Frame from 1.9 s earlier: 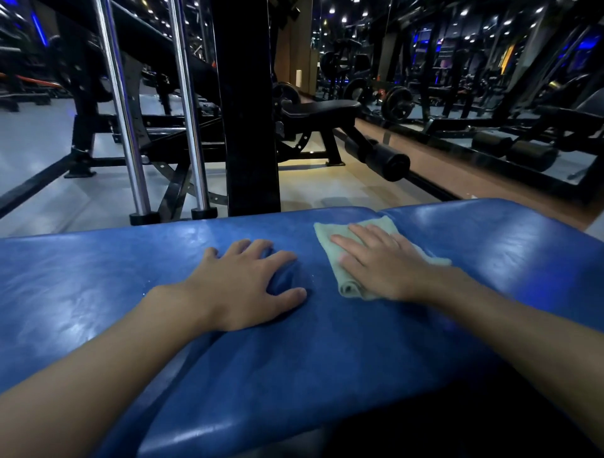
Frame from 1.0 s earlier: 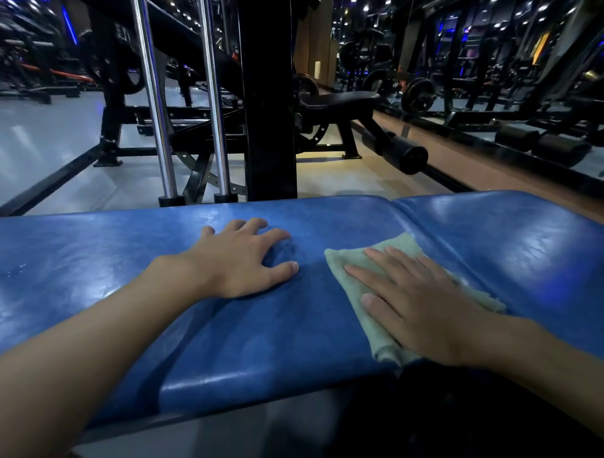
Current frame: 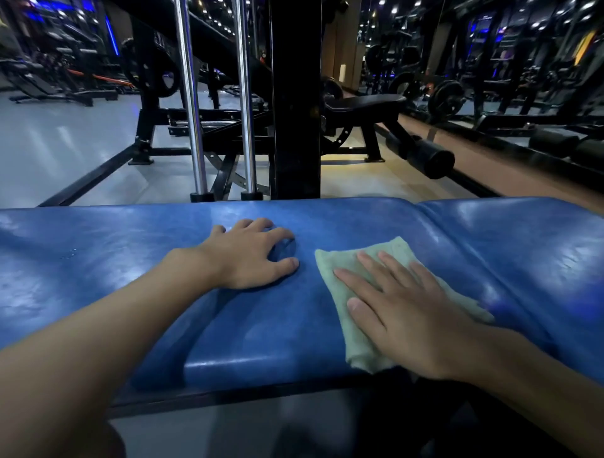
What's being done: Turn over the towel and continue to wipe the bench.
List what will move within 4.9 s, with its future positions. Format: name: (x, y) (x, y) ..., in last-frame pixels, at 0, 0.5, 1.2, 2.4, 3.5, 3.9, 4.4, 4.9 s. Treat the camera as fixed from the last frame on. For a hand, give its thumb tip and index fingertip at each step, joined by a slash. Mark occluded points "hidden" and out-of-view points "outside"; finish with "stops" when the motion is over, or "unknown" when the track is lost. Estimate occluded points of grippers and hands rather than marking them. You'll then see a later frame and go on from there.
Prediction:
light green towel: (384, 300) (333, 218) (341, 298) (302, 209) (284, 213) (285, 249) (285, 293) (274, 211)
left hand: (301, 257)/(295, 234) (280, 258)/(276, 233) (264, 250)/(263, 235) (329, 211)/(314, 194) (313, 215)/(303, 196) (319, 254)/(310, 226) (323, 297)/(311, 254) (300, 211)/(290, 193)
right hand: (353, 292)/(334, 258) (309, 214)/(304, 200) (296, 292)/(293, 260) (365, 257)/(357, 234) (353, 264)/(346, 239) (353, 262)/(346, 238) (337, 265)/(330, 241) (334, 269)/(326, 242)

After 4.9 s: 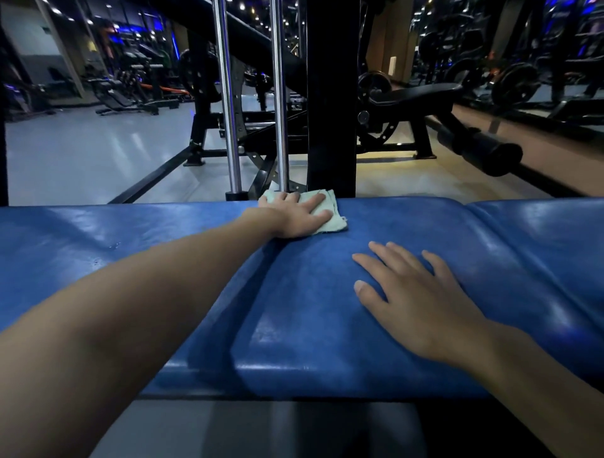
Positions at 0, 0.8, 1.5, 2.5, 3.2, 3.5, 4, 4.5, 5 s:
light green towel: (304, 211) (293, 262) (281, 268) (281, 219) (262, 265) (270, 211) (238, 300) (247, 239) (243, 243)
left hand: (330, 211)/(322, 193) (325, 266)/(321, 233) (318, 274)/(313, 237) (309, 221)/(302, 200) (293, 269)/(292, 235) (296, 211)/(290, 193) (272, 305)/(277, 259) (282, 241)/(275, 215) (276, 244)/(274, 218)
right hand: (360, 277)/(354, 245) (346, 275)/(344, 247) (347, 273)/(344, 246) (331, 269)/(329, 241) (311, 269)/(312, 241) (312, 268)/(312, 239) (311, 269)/(313, 242) (298, 273)/(301, 245) (301, 272)/(303, 243)

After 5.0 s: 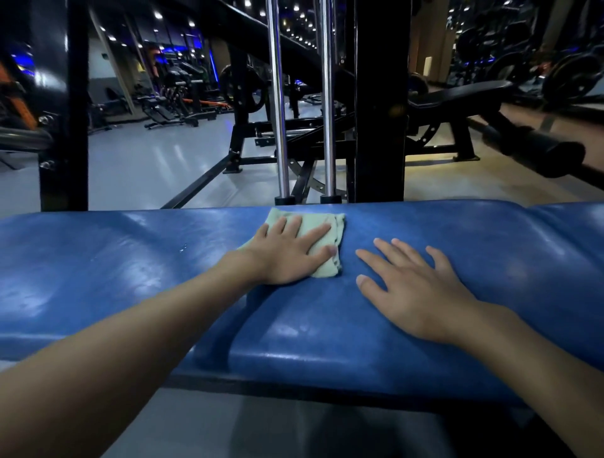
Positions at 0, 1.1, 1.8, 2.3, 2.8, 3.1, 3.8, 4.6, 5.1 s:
light green towel: (298, 245) (288, 223) (262, 270) (270, 227) (228, 312) (255, 242) (207, 298) (248, 223) (192, 314)
left hand: (332, 246)/(326, 221) (323, 222)/(317, 204) (303, 270)/(304, 239) (301, 227)/(300, 209) (281, 317)/(286, 270) (287, 241)/(289, 218) (243, 309)/(266, 263) (278, 222)/(279, 206) (235, 315)/(246, 268)
right hand: (360, 273)/(358, 245) (355, 273)/(352, 244) (320, 281)/(326, 248) (322, 278)/(325, 247) (309, 272)/(317, 241) (306, 277)/(314, 245) (305, 273)/(314, 246) (286, 276)/(298, 245) (282, 274)/(296, 248)

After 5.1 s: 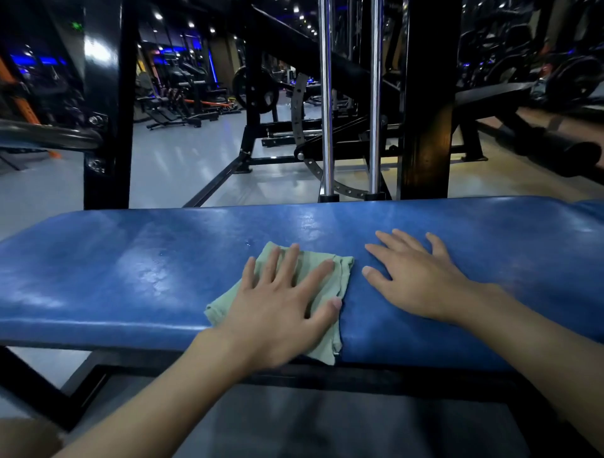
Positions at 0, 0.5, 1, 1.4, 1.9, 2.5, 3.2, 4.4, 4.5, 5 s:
light green towel: (289, 300) (294, 223) (281, 276) (277, 273) (283, 219) (266, 288) (269, 233) (257, 236) (246, 255) (230, 279)
left hand: (335, 300)/(330, 259) (326, 220)/(319, 204) (323, 280)/(318, 244) (320, 272)/(313, 241) (313, 216)/(307, 201) (307, 285)/(304, 250) (300, 231)/(298, 213) (286, 236)/(285, 216) (280, 258)/(281, 232) (265, 281)/(268, 247)
right hand: (363, 264)/(366, 240) (356, 269)/(352, 241) (356, 268)/(353, 242) (337, 269)/(338, 242) (340, 267)/(338, 239) (328, 264)/(330, 236) (323, 265)/(325, 239) (306, 266)/(306, 240) (305, 266)/(307, 240) (292, 269)/(296, 244)

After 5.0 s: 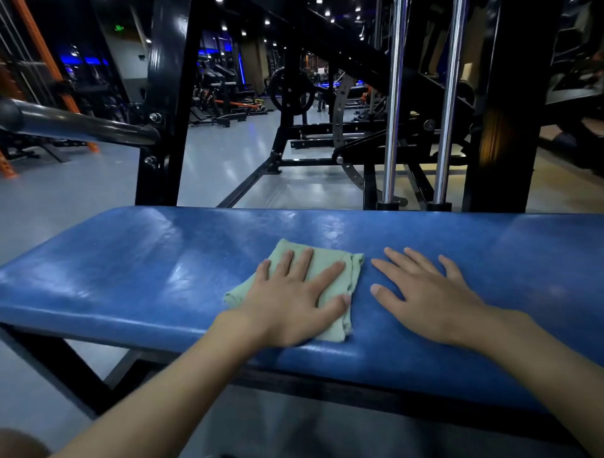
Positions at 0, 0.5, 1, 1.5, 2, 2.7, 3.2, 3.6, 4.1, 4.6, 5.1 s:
light green towel: (303, 289) (309, 223) (287, 313) (298, 225) (278, 277) (291, 223) (269, 276) (269, 264) (277, 232) (242, 287) (269, 221)
left hand: (344, 295)/(341, 257) (340, 221)/(332, 206) (331, 323)/(333, 272) (327, 224)/(320, 208) (318, 282)/(317, 251) (320, 222)/(317, 206) (305, 282)/(308, 251) (302, 266)/(304, 239) (304, 231)/(303, 216) (279, 289)/(283, 255) (296, 219)/(295, 206)
right hand: (373, 283)/(370, 255) (374, 281)/(370, 250) (364, 267)/(361, 241) (355, 275)/(352, 248) (354, 277)/(353, 251) (339, 276)/(343, 247) (338, 273)/(342, 249) (327, 279)/(329, 251) (327, 278)/(329, 250) (310, 272)/(314, 247) (312, 271)/(313, 246)

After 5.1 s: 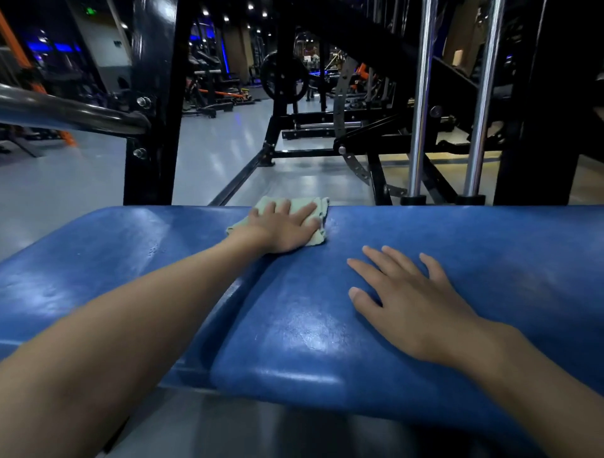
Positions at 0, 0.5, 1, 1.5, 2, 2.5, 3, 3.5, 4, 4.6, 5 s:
light green towel: (285, 221) (253, 323) (278, 222) (250, 300) (262, 243) (258, 245) (220, 304) (250, 222) (188, 320) (238, 223) (168, 321)
left hand: (318, 219)/(312, 202) (303, 332)/(307, 273) (310, 220)/(306, 202) (295, 308)/(300, 262) (295, 243)/(296, 221) (291, 245)/(294, 222) (262, 305)/(269, 262) (280, 221)/(281, 204) (226, 331)/(250, 277) (269, 221)/(269, 205) (205, 331)/(232, 276)
right hand: (354, 284)/(348, 251) (336, 276)/(336, 242) (329, 282)/(330, 249) (331, 283)/(331, 250) (320, 283)/(323, 251) (321, 281)/(322, 249) (295, 281)/(301, 247) (295, 280)/(300, 248) (278, 281)/(286, 247) (279, 281)/(288, 247) (274, 269)/(281, 241)

